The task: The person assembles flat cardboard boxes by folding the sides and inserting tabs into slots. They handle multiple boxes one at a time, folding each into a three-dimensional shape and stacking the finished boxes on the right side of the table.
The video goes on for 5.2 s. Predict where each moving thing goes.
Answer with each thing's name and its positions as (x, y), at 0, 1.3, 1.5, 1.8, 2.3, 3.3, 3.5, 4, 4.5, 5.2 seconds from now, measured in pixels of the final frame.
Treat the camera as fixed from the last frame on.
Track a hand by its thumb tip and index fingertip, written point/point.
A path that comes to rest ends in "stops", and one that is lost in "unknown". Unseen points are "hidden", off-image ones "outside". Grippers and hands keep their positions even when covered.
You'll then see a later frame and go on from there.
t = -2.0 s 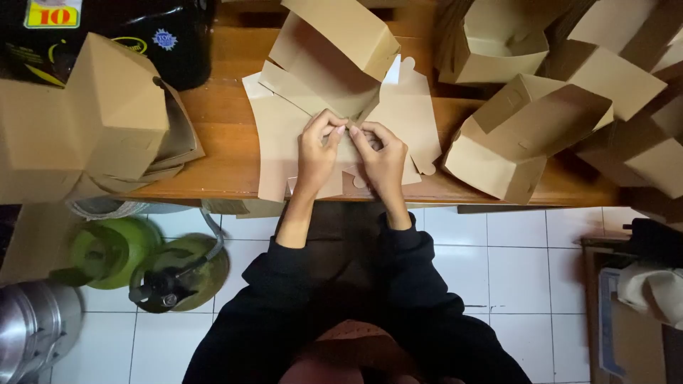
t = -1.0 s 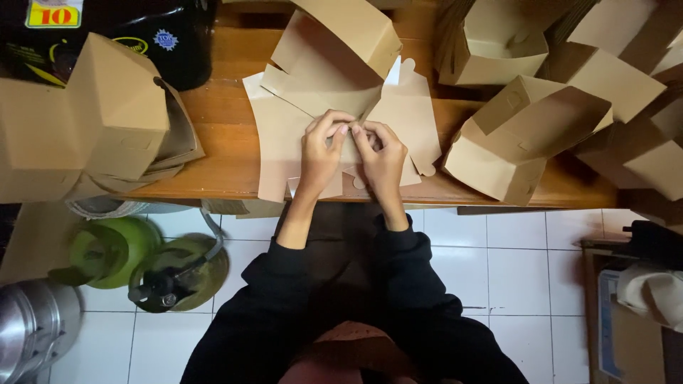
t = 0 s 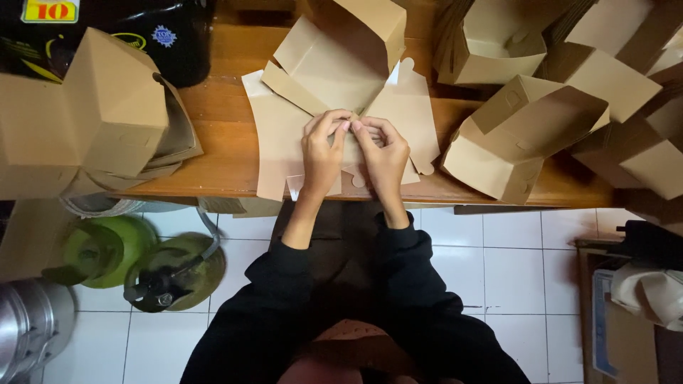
brown cardboard clamshell box: (336, 62) (336, 64) (339, 63) (341, 77) (341, 87) (343, 86) (339, 104) (321, 109) (353, 94) (284, 130)
left hand: (349, 123)/(352, 117) (348, 126)/(356, 118) (355, 131)/(348, 122) (336, 139)/(330, 140) (336, 148)/(329, 150) (355, 142)/(338, 144) (365, 175)/(364, 163) (319, 173)/(327, 173) (392, 153)/(403, 147) (356, 120)/(349, 112)
right hand: (354, 124)/(357, 121) (355, 124)/(355, 118) (364, 131)/(368, 107) (339, 138)/(340, 135) (336, 142)/(337, 144) (366, 145)/(370, 137) (373, 147)/(389, 132) (397, 120)/(408, 100) (344, 183)/(355, 153) (357, 160)/(355, 155)

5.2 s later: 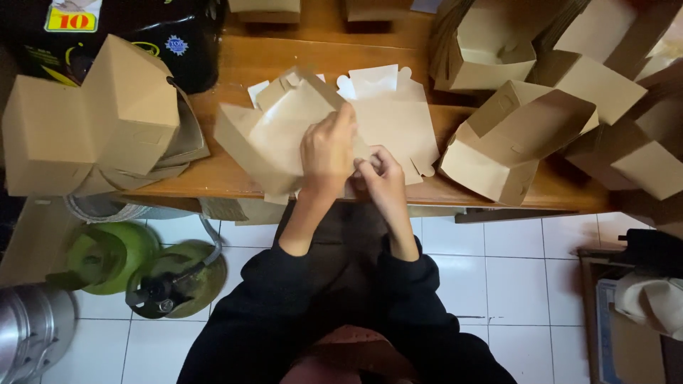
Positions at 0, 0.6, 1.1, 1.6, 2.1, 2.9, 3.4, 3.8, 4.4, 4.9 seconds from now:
brown cardboard clamshell box: (286, 133) (273, 129) (282, 128) (282, 129) (287, 126) (297, 121) (296, 118) (296, 120) (292, 123) (289, 121)
left hand: (355, 124)/(348, 117) (338, 132)/(343, 130) (338, 130)/(340, 128) (343, 130)/(345, 129) (339, 136)/(346, 131) (348, 136)/(359, 127) (350, 136)/(364, 126) (353, 140)/(370, 131) (339, 151)/(341, 152) (348, 151)/(335, 134)
right hand: (357, 164)/(355, 158) (351, 135)/(351, 138) (350, 137)/(348, 137) (352, 136)/(354, 141) (349, 139)/(351, 140) (360, 142)/(363, 137) (362, 145)/(363, 141) (360, 147)/(361, 142) (351, 149)/(353, 146) (359, 138)/(369, 119)

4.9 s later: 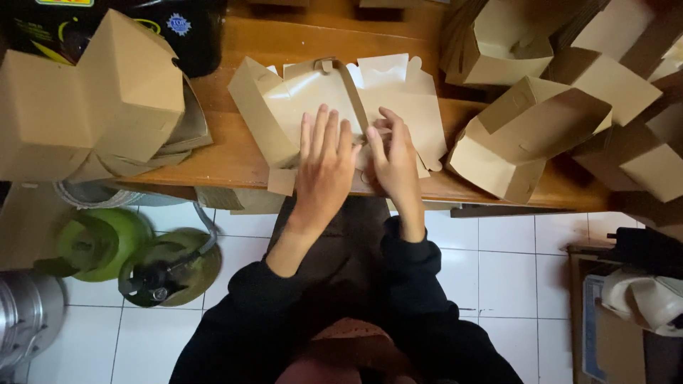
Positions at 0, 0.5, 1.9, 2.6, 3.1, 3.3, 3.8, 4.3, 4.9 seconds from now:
brown cardboard clamshell box: (299, 109) (348, 121) (353, 166) (353, 167) (356, 142) (349, 135) (358, 134) (353, 149) (340, 157)
brown cardboard clamshell box: (523, 137) (523, 137) (523, 137) (523, 137) (523, 137) (523, 137) (523, 137) (523, 137) (417, 80)
left hand: (359, 142)/(348, 124) (352, 159)/(350, 124) (340, 103)/(338, 112) (329, 102)/(336, 114) (304, 120)/(321, 115) (295, 112)/(313, 110) (328, 127)/(339, 140) (325, 138)/(334, 161) (308, 152)/(315, 174)
right hand: (370, 129)/(382, 110) (411, 109)/(406, 103) (399, 107)/(397, 102) (400, 107)/(394, 107) (416, 119)/(413, 113) (404, 123)/(389, 111) (417, 134)/(399, 139) (397, 175)/(402, 148) (395, 160)/(388, 166)

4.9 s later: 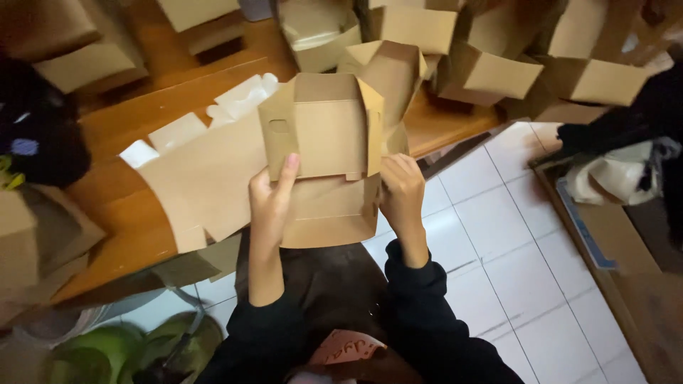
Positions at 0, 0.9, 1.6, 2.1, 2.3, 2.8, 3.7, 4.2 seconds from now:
brown cardboard clamshell box: (323, 160) (278, 114) (319, 63) (324, 50) (327, 57) (300, 62) (325, 50) (325, 60)
brown cardboard clamshell box: (391, 96) (353, 120) (352, 120) (345, 118) (335, 121) (325, 118) (322, 117) (325, 124)
left hand: (294, 156)/(303, 177) (277, 129)/(301, 138) (307, 98)/(325, 103) (280, 84)/(304, 95) (320, 124)/(304, 99) (356, 177)/(348, 150) (349, 153)/(350, 153) (363, 159)/(353, 164)
right hand: (377, 165)/(371, 171) (360, 190)/(337, 192) (333, 182)/(327, 177) (320, 178)/(305, 168) (313, 192)/(306, 164) (356, 164)/(351, 142) (355, 173)/(365, 169) (368, 164)/(367, 154)

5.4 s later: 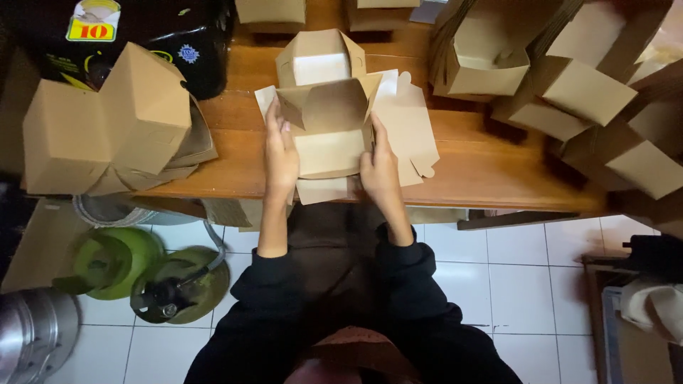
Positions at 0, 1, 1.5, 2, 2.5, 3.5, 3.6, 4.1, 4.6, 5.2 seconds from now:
brown cardboard clamshell box: (320, 60) (331, 121) (325, 72) (323, 67) (326, 66) (406, 63) (431, 69) (515, 96) (518, 110) (524, 115)
brown cardboard clamshell box: (327, 126) (332, 174) (328, 139) (329, 138) (331, 137) (399, 143) (420, 149) (489, 170) (493, 177) (499, 173)
left hand: (284, 126)/(273, 96) (292, 116)/(289, 106) (307, 152)/(275, 126) (310, 154)/(284, 121) (305, 159)/(284, 130) (373, 174)/(356, 136) (388, 178)/(375, 141) (447, 191)/(445, 151) (454, 188)/(454, 152) (459, 182)/(456, 142)
right hand: (368, 154)/(374, 111) (373, 115)/(373, 117) (364, 127)/(373, 109) (354, 143)/(377, 115) (356, 158)/(379, 128) (427, 166)/(454, 134) (448, 170)/(478, 139) (513, 190)/(541, 171) (512, 193)/(535, 180) (513, 191)/(555, 163)

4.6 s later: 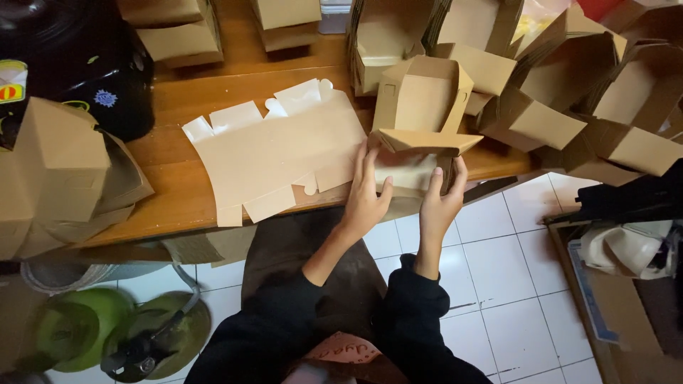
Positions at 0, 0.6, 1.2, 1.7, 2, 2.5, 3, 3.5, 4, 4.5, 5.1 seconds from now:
stack of flat cardboard blanks: (277, 151) (277, 151) (277, 151) (270, 143) (261, 140) (260, 140) (262, 139) (259, 134) (264, 142) (265, 141) (275, 138)
left hand: (388, 177)/(379, 144) (394, 171)/(383, 135) (319, 177)/(302, 141) (275, 210)/(274, 184) (245, 195)/(253, 187) (243, 169)/(248, 167) (258, 151)/(244, 152) (211, 217)/(200, 183) (202, 205)/(204, 200) (225, 227)/(206, 200) (224, 211)/(218, 194)
right hand: (439, 171)/(457, 156) (444, 169)/(470, 137) (438, 184)/(463, 160) (283, 200)/(282, 161) (297, 197)/(287, 167) (283, 161)/(290, 164) (280, 150)/(296, 147) (289, 198)/(281, 162) (287, 191)/(284, 179) (249, 194)/(243, 190) (261, 191)/(256, 188)

